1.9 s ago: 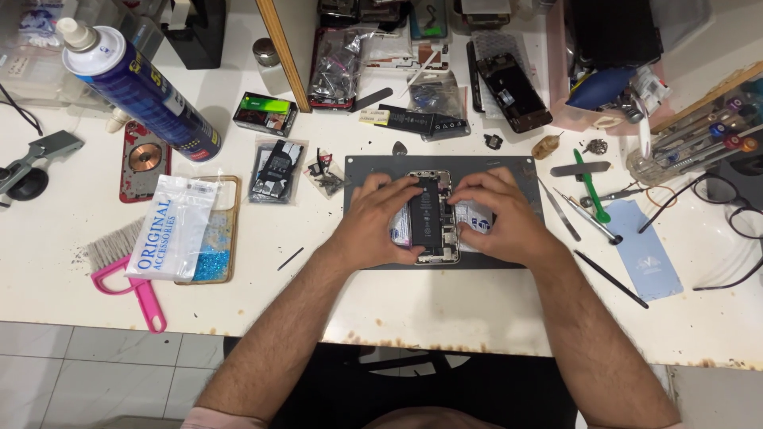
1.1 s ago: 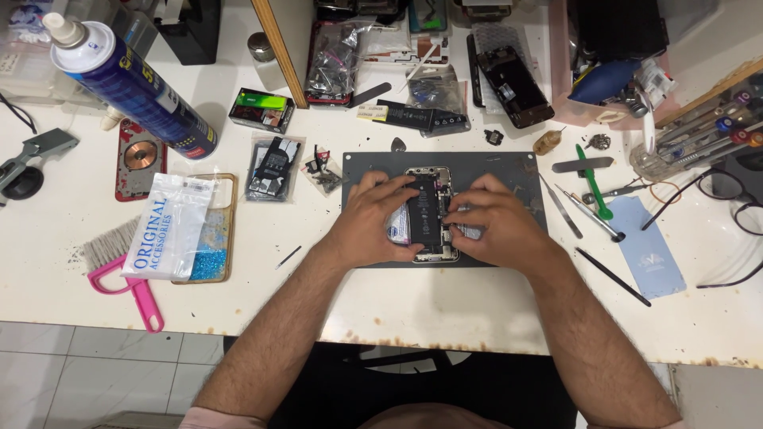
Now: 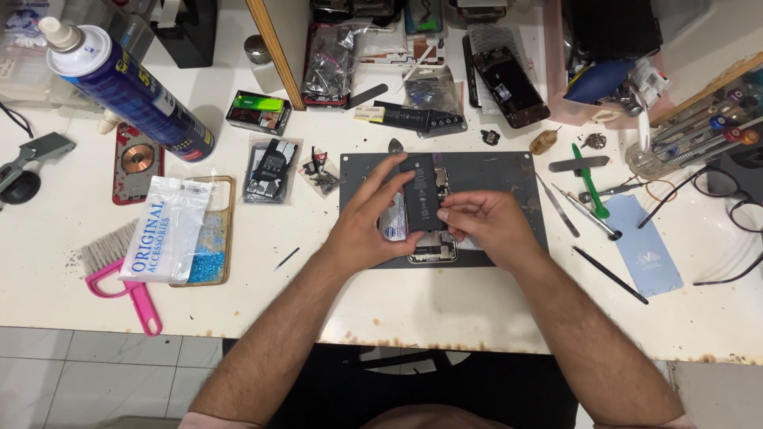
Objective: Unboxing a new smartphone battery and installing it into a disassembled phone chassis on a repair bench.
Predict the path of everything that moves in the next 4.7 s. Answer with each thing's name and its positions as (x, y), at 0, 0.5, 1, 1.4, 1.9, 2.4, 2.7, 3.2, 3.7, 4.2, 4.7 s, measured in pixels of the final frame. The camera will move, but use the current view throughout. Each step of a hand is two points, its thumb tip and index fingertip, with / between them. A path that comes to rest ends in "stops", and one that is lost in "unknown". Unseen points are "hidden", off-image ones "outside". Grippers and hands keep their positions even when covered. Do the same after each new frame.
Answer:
black smartphone battery: (421, 194) (404, 201) (404, 203) (405, 207) (404, 209) (411, 212) (412, 215) (412, 213) (408, 204) (421, 212) (425, 211)
left hand: (422, 234)/(415, 170) (415, 218)/(410, 185) (418, 216)/(412, 193) (421, 218)/(413, 199) (420, 222)/(411, 203) (422, 221)/(419, 199) (421, 226)/(421, 202) (421, 226)/(419, 207) (414, 214)/(415, 190) (416, 212)/(411, 173) (424, 231)/(417, 167)
right hand: (447, 219)/(442, 204) (434, 231)/(434, 213) (428, 229)/(430, 213) (429, 230)/(429, 214) (429, 233)/(429, 218) (430, 234)/(431, 217) (429, 238)/(431, 222) (431, 241)/(431, 223) (448, 223)/(446, 194) (458, 240)/(451, 186) (438, 256)/(437, 171)

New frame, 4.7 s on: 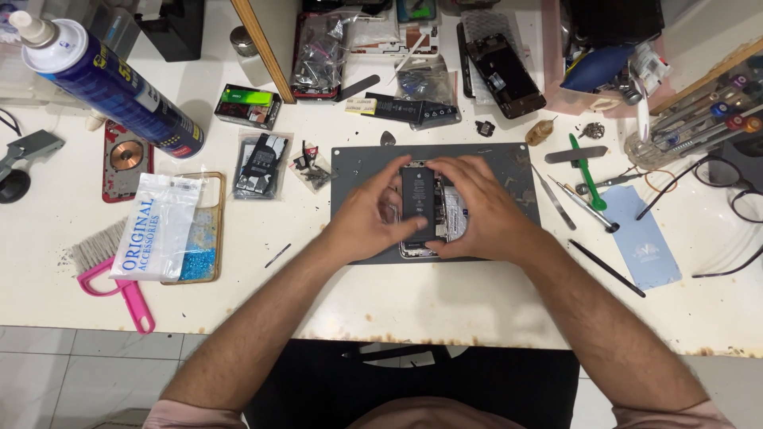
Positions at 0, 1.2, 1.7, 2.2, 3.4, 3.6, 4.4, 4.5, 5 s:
left hand: (416, 225)/(408, 159) (417, 246)/(408, 187) stops
right hand: (432, 250)/(429, 164) (446, 233)/(438, 212) (445, 235)/(435, 213) (442, 234)/(434, 216) (442, 226)/(433, 216) (441, 227)/(433, 217) (440, 230)/(435, 219) (440, 229)/(435, 218) (441, 223)/(432, 218)

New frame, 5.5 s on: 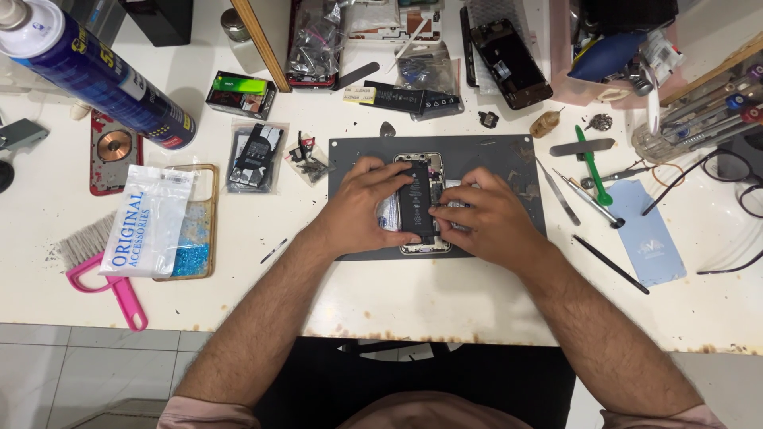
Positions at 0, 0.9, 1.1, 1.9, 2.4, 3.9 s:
green plastic pry tool: (593, 166) (593, 166) (593, 166) (593, 166) (593, 166) (579, 153)
right hand: (440, 218)/(433, 212) (439, 212)/(432, 211) (443, 208)/(436, 204) (440, 209)/(435, 202) (441, 208)/(437, 201) (591, 172)/(596, 184)

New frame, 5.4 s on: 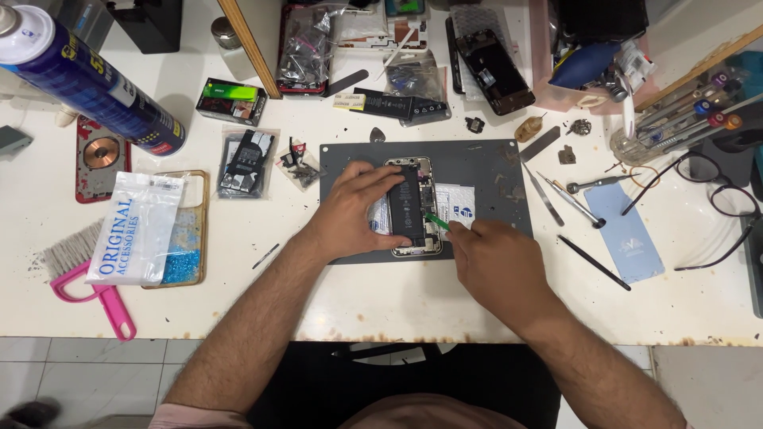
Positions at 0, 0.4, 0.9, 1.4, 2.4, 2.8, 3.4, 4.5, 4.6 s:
green plastic pry tool: (446, 226) (446, 227) (447, 226) (591, 169) (583, 179) stops
silver metal tweezers: (545, 197) (545, 197) (545, 197) (545, 197) (540, 187) (455, 224) (443, 221) stops
right hand: (458, 236)/(455, 228) (463, 243)/(453, 231) (461, 238)/(458, 231) (593, 181)/(590, 167) (551, 202)/(548, 190) (470, 233)/(464, 221) (462, 233)/(452, 224) (459, 240)/(451, 227) (457, 240)/(450, 227)

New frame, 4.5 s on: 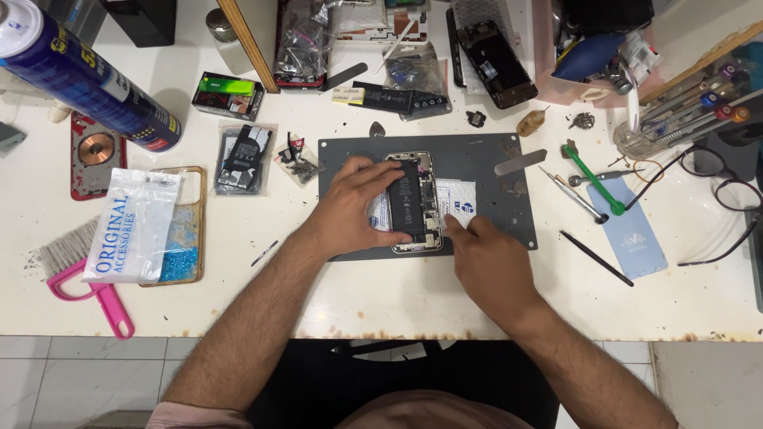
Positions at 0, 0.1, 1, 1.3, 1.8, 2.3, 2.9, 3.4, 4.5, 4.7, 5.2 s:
black smartphone battery: (405, 201) (406, 202) (405, 200) (404, 188) (410, 184) (397, 179) (398, 177) (401, 182) (405, 194) stops
silver metal tweezers: (444, 219) (444, 220) (463, 215) (552, 179) (565, 209) stops
left hand: (406, 240)/(403, 173) (406, 240)/(403, 173) (406, 240)/(401, 169) (410, 234)/(395, 156) (417, 232)/(390, 146) (412, 204)/(401, 157) (411, 193)/(414, 197) (414, 201)/(418, 176) (413, 223)/(411, 200) (415, 221)/(412, 199) (419, 215)/(419, 193)
right hand: (460, 237)/(452, 224) (458, 237)/(451, 225) (466, 225)/(468, 215) (562, 193)/(556, 190) (476, 208)/(475, 187) (420, 212)/(420, 194) (428, 199)/(427, 182) (427, 204)/(427, 191) (424, 213)/(421, 204) stops

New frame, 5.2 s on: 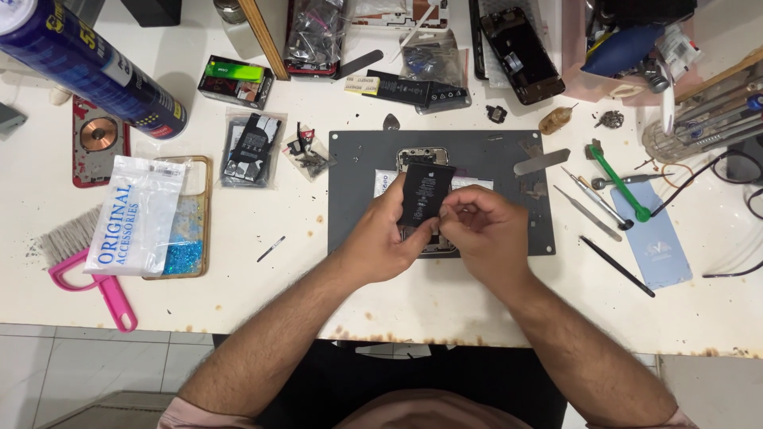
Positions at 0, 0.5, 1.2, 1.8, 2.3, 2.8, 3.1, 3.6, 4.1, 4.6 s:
black smartphone battery: (424, 197) (419, 187) (418, 188) (417, 186) stops
left hand: (437, 219)/(438, 195) (434, 214)/(436, 188) (432, 210)/(433, 187) (435, 207)/(434, 182) (433, 211)/(433, 184) (430, 219)/(430, 183) (430, 225)/(434, 190) (433, 225)/(436, 193) (431, 222)/(432, 192) (431, 222)/(432, 181)

